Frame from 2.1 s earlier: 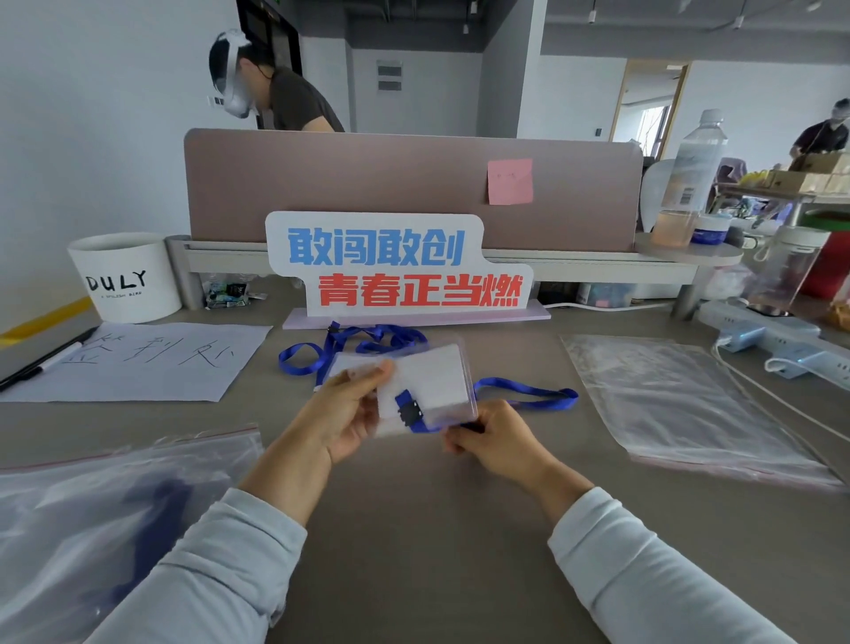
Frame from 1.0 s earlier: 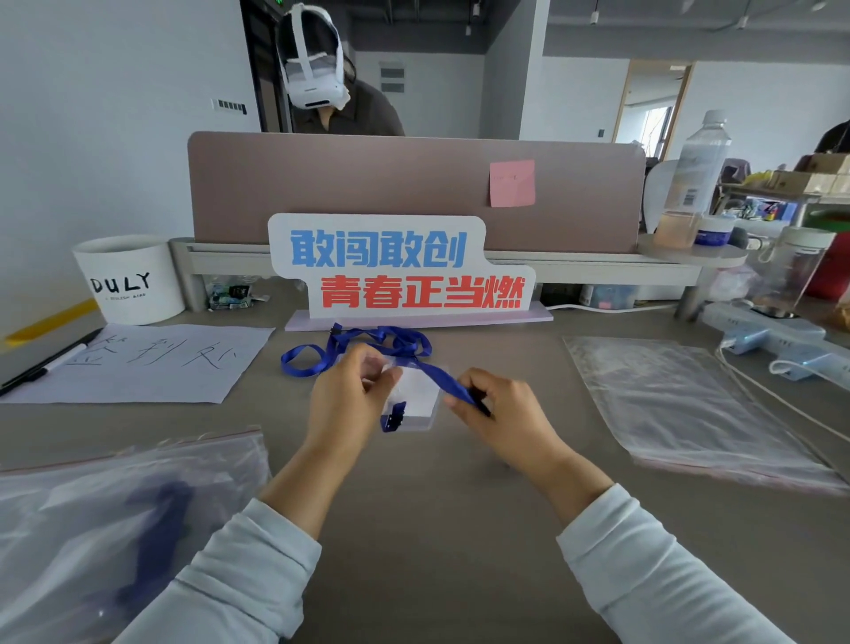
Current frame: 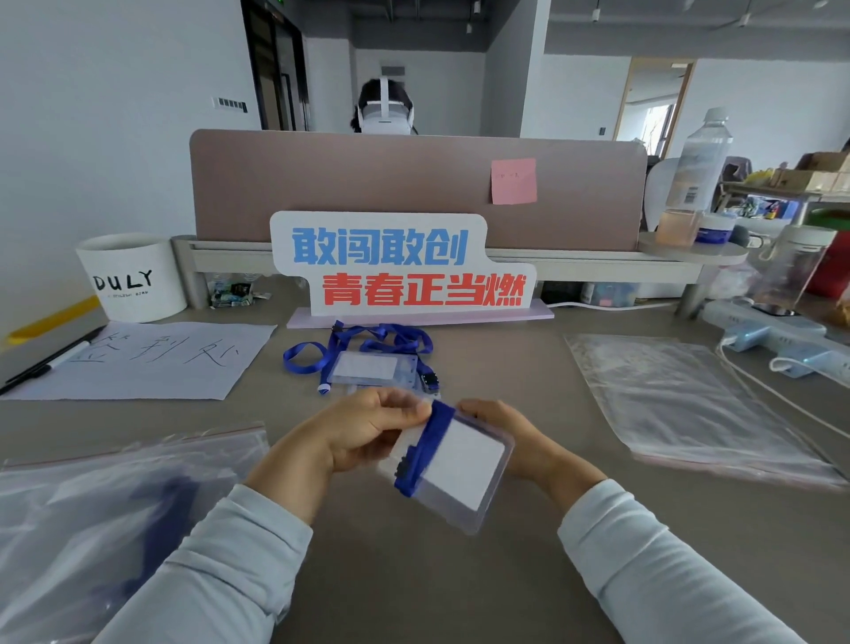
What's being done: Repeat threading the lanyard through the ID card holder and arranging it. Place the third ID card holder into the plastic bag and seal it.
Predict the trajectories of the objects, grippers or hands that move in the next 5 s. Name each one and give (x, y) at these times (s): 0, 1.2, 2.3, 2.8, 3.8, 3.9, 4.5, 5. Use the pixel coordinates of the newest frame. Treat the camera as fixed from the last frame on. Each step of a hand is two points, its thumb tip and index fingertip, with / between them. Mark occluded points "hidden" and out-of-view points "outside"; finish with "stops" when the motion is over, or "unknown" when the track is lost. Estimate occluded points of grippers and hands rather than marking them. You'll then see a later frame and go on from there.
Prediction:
clear ID card holder with blue lanyard: (449, 463) (431, 385) (603, 399) (786, 439) (783, 447) (782, 446) (762, 461) (739, 452)
clear zip plastic bag: (691, 405) (691, 405) (691, 405) (670, 391) (669, 395) (669, 395) (679, 396) (692, 398)
left hand: (429, 413)/(431, 411) (405, 360)/(403, 368) (563, 376)/(574, 372) (690, 463)/(675, 437) (665, 430)/(662, 432) (658, 430)/(660, 425) (679, 445)/(675, 383) (671, 445)/(697, 411)
right hand: (450, 437)/(449, 438) (442, 403)/(431, 385) (635, 394)/(627, 391) (834, 455)/(812, 463) (823, 462)/(811, 463) (825, 459)/(812, 460) (802, 462)/(785, 461) (770, 449)/(774, 457)

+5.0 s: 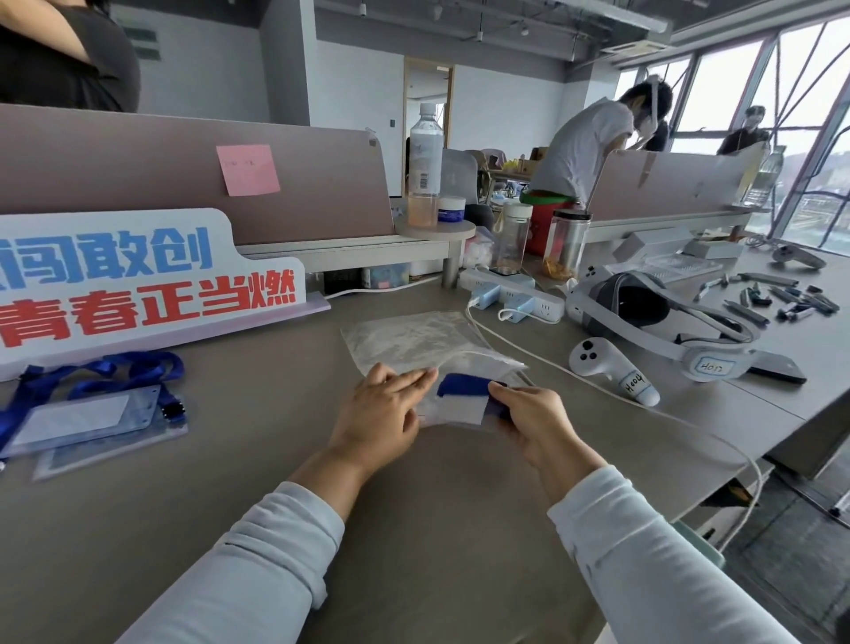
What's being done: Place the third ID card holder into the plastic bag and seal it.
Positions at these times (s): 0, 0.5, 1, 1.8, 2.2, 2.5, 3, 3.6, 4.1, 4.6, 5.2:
clear ID card holder with blue lanyard: (465, 397) (444, 390) (424, 388) (408, 371) (401, 370) (401, 371) (400, 375) (396, 379) stops
clear zip plastic bag: (432, 361) (417, 363) (415, 363) (403, 359) (399, 359) stops
left hand: (411, 409)/(430, 373) (438, 421)/(449, 367) (388, 420)/(408, 390) (377, 414)/(386, 402) (379, 397)/(385, 403) (379, 393)/(384, 402) (383, 397)/(384, 398) (384, 395)/(382, 388) (369, 385)/(366, 393) (383, 393)/(382, 375) (371, 388)/(367, 398)
right hand: (483, 389)/(486, 394) (459, 378)/(466, 387) (444, 411)/(421, 404) (397, 403)/(399, 405) (396, 395)/(397, 404) (398, 393)/(398, 402) (404, 390)/(405, 400) (405, 392)/(406, 399) (410, 387)/(410, 394) (415, 388)/(414, 392) (419, 399)/(417, 400)

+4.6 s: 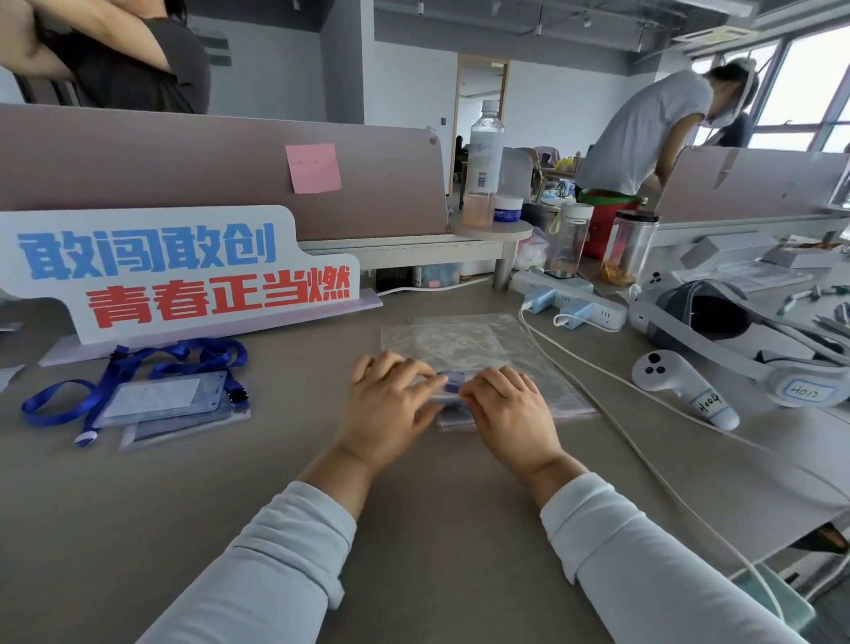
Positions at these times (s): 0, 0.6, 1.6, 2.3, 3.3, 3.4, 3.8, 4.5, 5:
clear ID card holder with blue lanyard: (452, 385) (448, 384) (443, 384) (440, 383) (432, 419) (439, 434) (437, 526) (433, 479) (429, 480)
clear zip plastic bag: (448, 364) (447, 362) (449, 366) (449, 367) (453, 368) (457, 375) (451, 440) (425, 453) (426, 456)
left hand: (438, 394)/(436, 376) (426, 389)/(420, 398) (419, 404)/(417, 407) (416, 407)/(410, 393) (367, 328)/(375, 331) (362, 336)/(371, 338) (349, 414)/(356, 412) (354, 475)/(327, 425) (355, 471)/(327, 448)
right hand: (470, 392)/(467, 395) (472, 402)/(470, 404) (490, 399)/(490, 405) (508, 405)/(505, 410) (561, 337)/(550, 340) (577, 337)/(567, 346) (567, 405)/(567, 393) (504, 445)/(496, 430) (485, 458)/(501, 438)

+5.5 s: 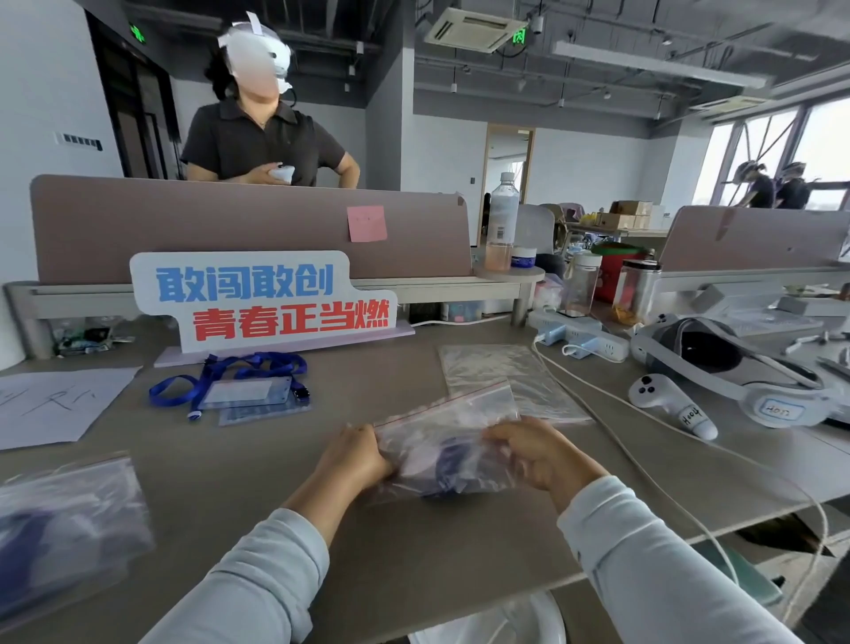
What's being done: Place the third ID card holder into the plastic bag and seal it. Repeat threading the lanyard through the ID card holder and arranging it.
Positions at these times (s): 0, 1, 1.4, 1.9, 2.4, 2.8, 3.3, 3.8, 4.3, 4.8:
clear ID card holder with blue lanyard: (450, 465) (172, 454) outside outside outside stops
clear zip plastic bag: (445, 445) (201, 430) (48, 514) (31, 528) outside outside stops
clear ID card holder with white card: (246, 392) (246, 392) (246, 392) (246, 392) (246, 392) (246, 392) (251, 395) (286, 403) (309, 390) (302, 380)
blue lanyard: (279, 367) (279, 367) (279, 367) (279, 367) (279, 367) (279, 367) (279, 367) (293, 373) (334, 383) (343, 381)
left hand: (396, 462)/(376, 438) (80, 453)/(72, 444) outside outside (43, 452)/(47, 431) (229, 430)/(233, 404) (267, 412)/(263, 399) (286, 414)/(273, 399) (292, 388)/(285, 395) (282, 401)/(283, 385)
right hand: (480, 436)/(479, 438) (236, 426)/(253, 372) (93, 482)/(96, 445) (68, 501)/(71, 484) (179, 437)/(176, 428) (310, 423)/(304, 416) (316, 405)/(308, 385) (345, 389)/(342, 393) (381, 382)/(384, 382) (373, 382)/(379, 381)

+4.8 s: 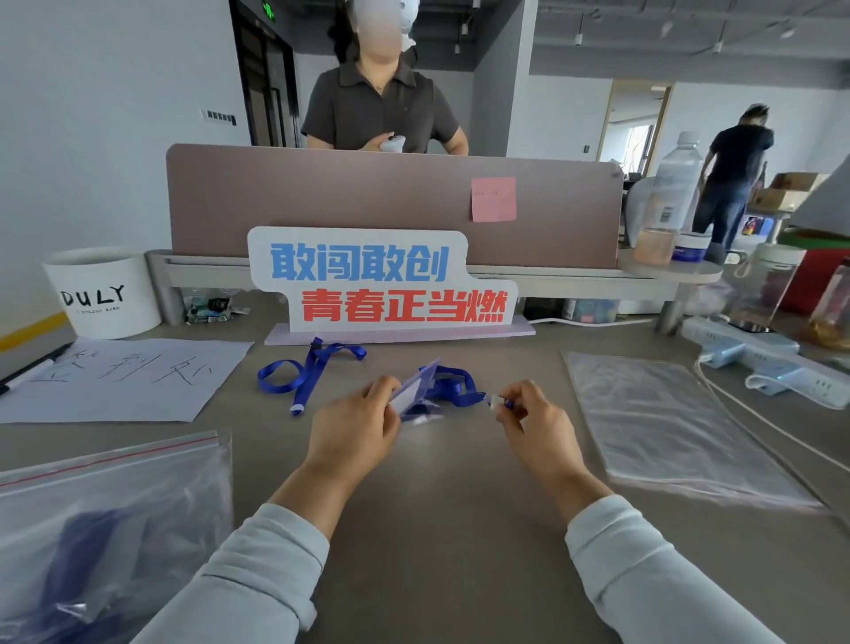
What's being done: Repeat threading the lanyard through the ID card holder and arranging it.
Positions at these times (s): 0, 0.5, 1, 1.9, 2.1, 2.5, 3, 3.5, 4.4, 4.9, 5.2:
clear ID card holder with white card: (413, 389) (425, 384) (425, 393) (451, 405) (448, 406) (445, 402) (426, 381) (430, 482) (410, 428) (369, 394) (385, 388)
blue lanyard: (454, 388) (453, 398) (463, 401) (515, 428) (527, 434) (531, 442) (453, 411) (446, 442) (436, 388) (380, 396) (387, 390)
left hand: (391, 412)/(393, 393) (396, 409)/(403, 387) (401, 408)/(400, 390) (437, 400)/(431, 394) (437, 401)/(430, 395) (431, 393)/(429, 387) (397, 356)/(401, 356) (436, 437)/(431, 429) (411, 386)/(403, 390) (340, 363)/(339, 374) (360, 360)/(362, 367)
right hand: (496, 403)/(503, 401) (495, 407)/(480, 396) (500, 392)/(502, 403) (444, 406)/(454, 415) (436, 408)/(449, 428) (434, 417)/(444, 431) (453, 417)/(447, 413) (472, 419)/(452, 412) (483, 390)/(464, 378) (413, 437)/(419, 450) (427, 440)/(429, 444)

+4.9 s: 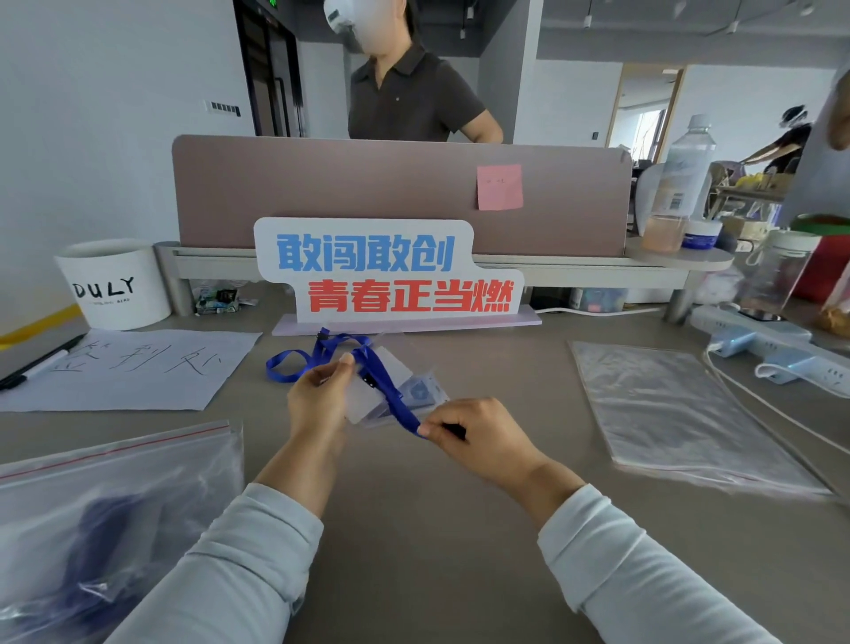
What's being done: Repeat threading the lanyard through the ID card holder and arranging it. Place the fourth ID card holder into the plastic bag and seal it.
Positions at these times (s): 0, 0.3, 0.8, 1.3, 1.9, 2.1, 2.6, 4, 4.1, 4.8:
clear ID card holder with white card: (376, 382) (391, 377) (433, 458) (427, 429) (421, 410) (443, 414) (591, 418) (814, 498) (816, 500) (696, 453)
blue lanyard: (386, 385) (394, 379) (427, 445) (432, 414) (427, 401) (455, 406) (593, 415) (810, 491) (809, 496) (704, 441)
clear zip plastic bag: (681, 412) (681, 412) (681, 412) (681, 412) (681, 412) (681, 412) (681, 412) (649, 407) stops
left hand: (347, 352)/(345, 363) (367, 349)/(369, 356) (431, 409)/(425, 405) (427, 389)/(421, 394) (408, 378)/(408, 379) (433, 384)/(436, 382) (551, 420)/(554, 398) (657, 477)/(673, 435) (654, 490)/(670, 427) (661, 460)/(697, 405)
right hand: (420, 424)/(425, 438) (434, 427)/(435, 431) (458, 415)/(460, 411) (460, 384)/(452, 372) (440, 445)/(431, 417) (467, 413)/(460, 411) (616, 415)/(614, 400) outside outside (743, 470)/(712, 435)

